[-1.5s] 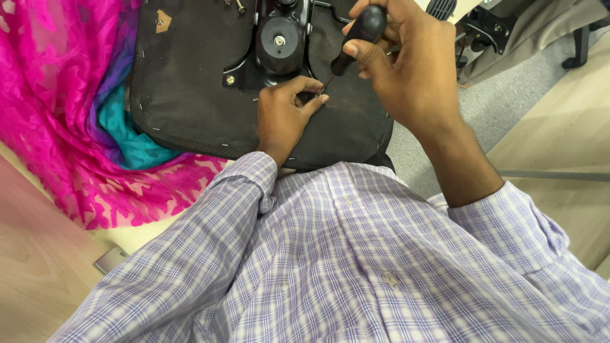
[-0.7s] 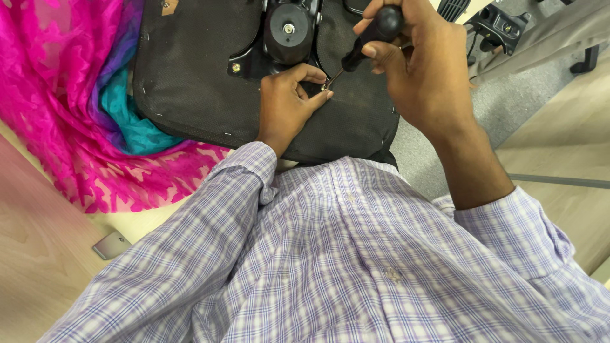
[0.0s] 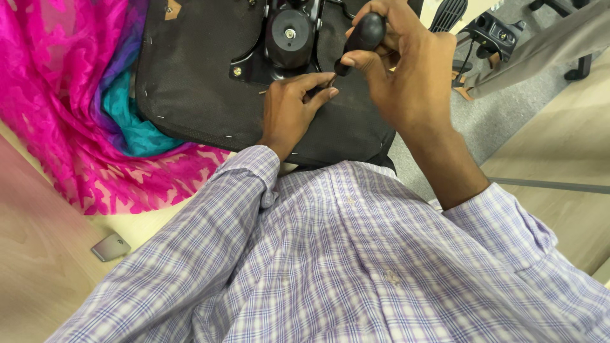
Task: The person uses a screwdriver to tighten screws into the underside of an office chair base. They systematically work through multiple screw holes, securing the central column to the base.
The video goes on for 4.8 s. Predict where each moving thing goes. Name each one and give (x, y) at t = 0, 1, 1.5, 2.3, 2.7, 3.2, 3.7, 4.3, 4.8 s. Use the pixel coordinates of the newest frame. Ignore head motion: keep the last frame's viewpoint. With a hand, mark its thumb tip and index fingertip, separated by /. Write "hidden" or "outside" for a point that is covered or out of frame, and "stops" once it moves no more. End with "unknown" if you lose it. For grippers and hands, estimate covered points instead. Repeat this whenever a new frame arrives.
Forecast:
right hand: (341, 55)/(360, 26) outside/(349, 57) outside/(346, 55) outside/(350, 49) outside/(346, 47) outside/(358, 31) outside/(360, 29) outside/(346, 33) outside/(344, 13)

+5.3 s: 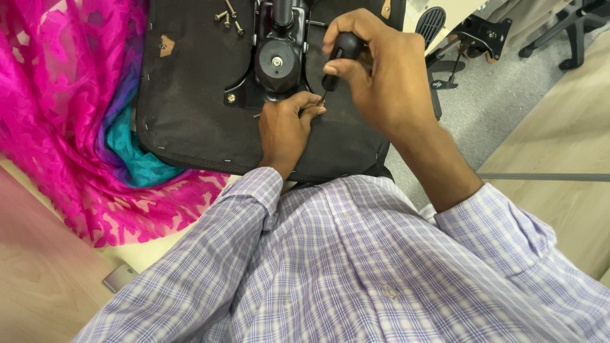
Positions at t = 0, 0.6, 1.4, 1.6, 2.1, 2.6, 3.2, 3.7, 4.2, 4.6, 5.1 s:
black-handled screwdriver: (338, 63) (339, 61) (349, 66) (342, 70) (335, 71) (345, 79) (340, 70) (344, 76) (337, 66) (350, 63) (348, 61)
right hand: (329, 66)/(336, 42) (326, 63)/(331, 41) (333, 62)/(336, 37) (334, 68)/(328, 45) (309, 77)/(341, 52) (336, 92)/(326, 69) (321, 88)/(330, 52) (317, 81)/(331, 54) (329, 68)/(330, 41) (331, 65)/(353, 39) (328, 71)/(346, 35)

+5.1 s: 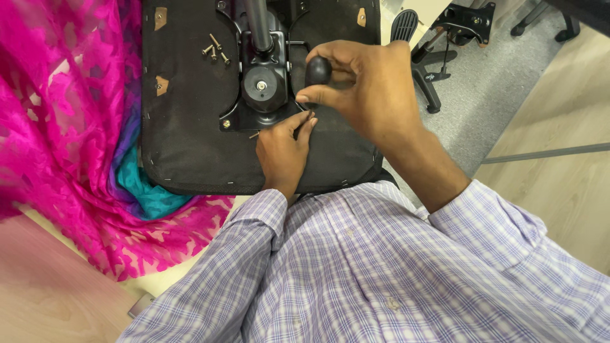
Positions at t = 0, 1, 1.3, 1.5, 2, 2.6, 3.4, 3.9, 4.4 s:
black-handled screwdriver: (316, 80) (318, 85) (318, 88) (328, 75) (332, 80) (344, 75) (338, 79) (332, 82) (328, 79)
right hand: (299, 93)/(311, 57) (303, 102)/(307, 63) (307, 106)/(311, 75) (317, 91)/(327, 61) (316, 92)/(324, 64) (337, 76)/(352, 57) (330, 84)/(337, 59) (325, 90)/(329, 62) (321, 87)/(323, 64)

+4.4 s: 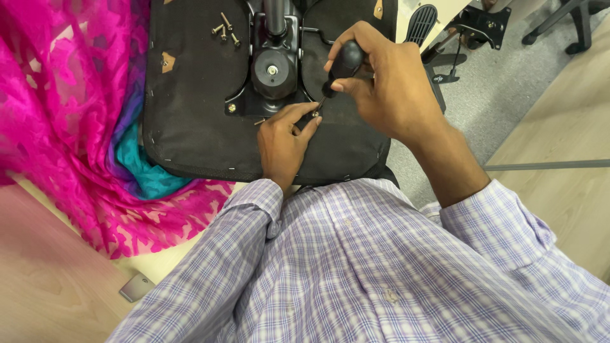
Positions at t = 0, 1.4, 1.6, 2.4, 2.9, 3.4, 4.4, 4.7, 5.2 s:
black-handled screwdriver: (340, 71) (323, 68) (326, 70) (330, 66) (329, 66) (338, 64) (345, 72) stops
right hand: (332, 80)/(337, 56) (302, 75)/(314, 42) (315, 74)/(313, 52) (313, 74)/(331, 40) (308, 76)/(334, 43) (321, 68)/(335, 39) (330, 70)/(351, 49) (325, 67)/(352, 50) (323, 68)/(353, 49)

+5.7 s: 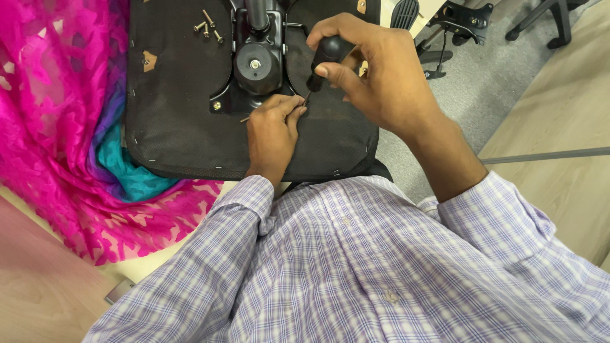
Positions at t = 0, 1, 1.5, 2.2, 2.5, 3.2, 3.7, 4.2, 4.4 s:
right hand: (318, 72)/(315, 44) (309, 65)/(310, 32) (308, 59)/(324, 23) (299, 65)/(317, 31) (296, 69)/(305, 30) (293, 54)/(324, 30) (302, 62)/(305, 44) (286, 55)/(318, 29) (302, 66)/(305, 42)

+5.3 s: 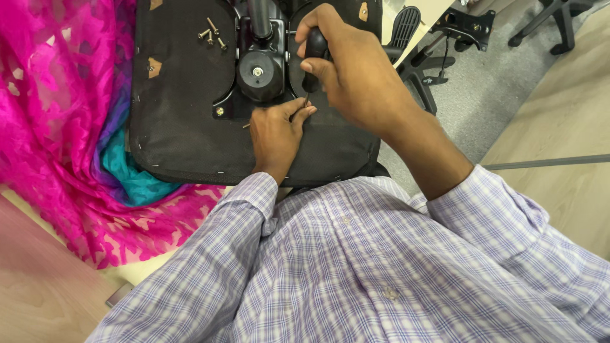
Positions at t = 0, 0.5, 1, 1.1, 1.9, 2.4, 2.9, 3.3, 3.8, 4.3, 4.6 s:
black-handled screwdriver: (315, 59) (316, 66) (307, 67) (308, 71) (318, 60) (318, 58) (315, 63) (321, 55) (312, 66) (317, 67) (337, 61)
right hand: (304, 67)/(307, 38) (308, 69)/(309, 46) (291, 77)/(298, 57) (304, 82)/(305, 64) (297, 62)/(319, 29) (297, 68)/(317, 33) (307, 68)/(307, 55) (300, 60)/(329, 30) (304, 72)/(300, 54) (304, 78)/(311, 52) (322, 68)/(333, 48)

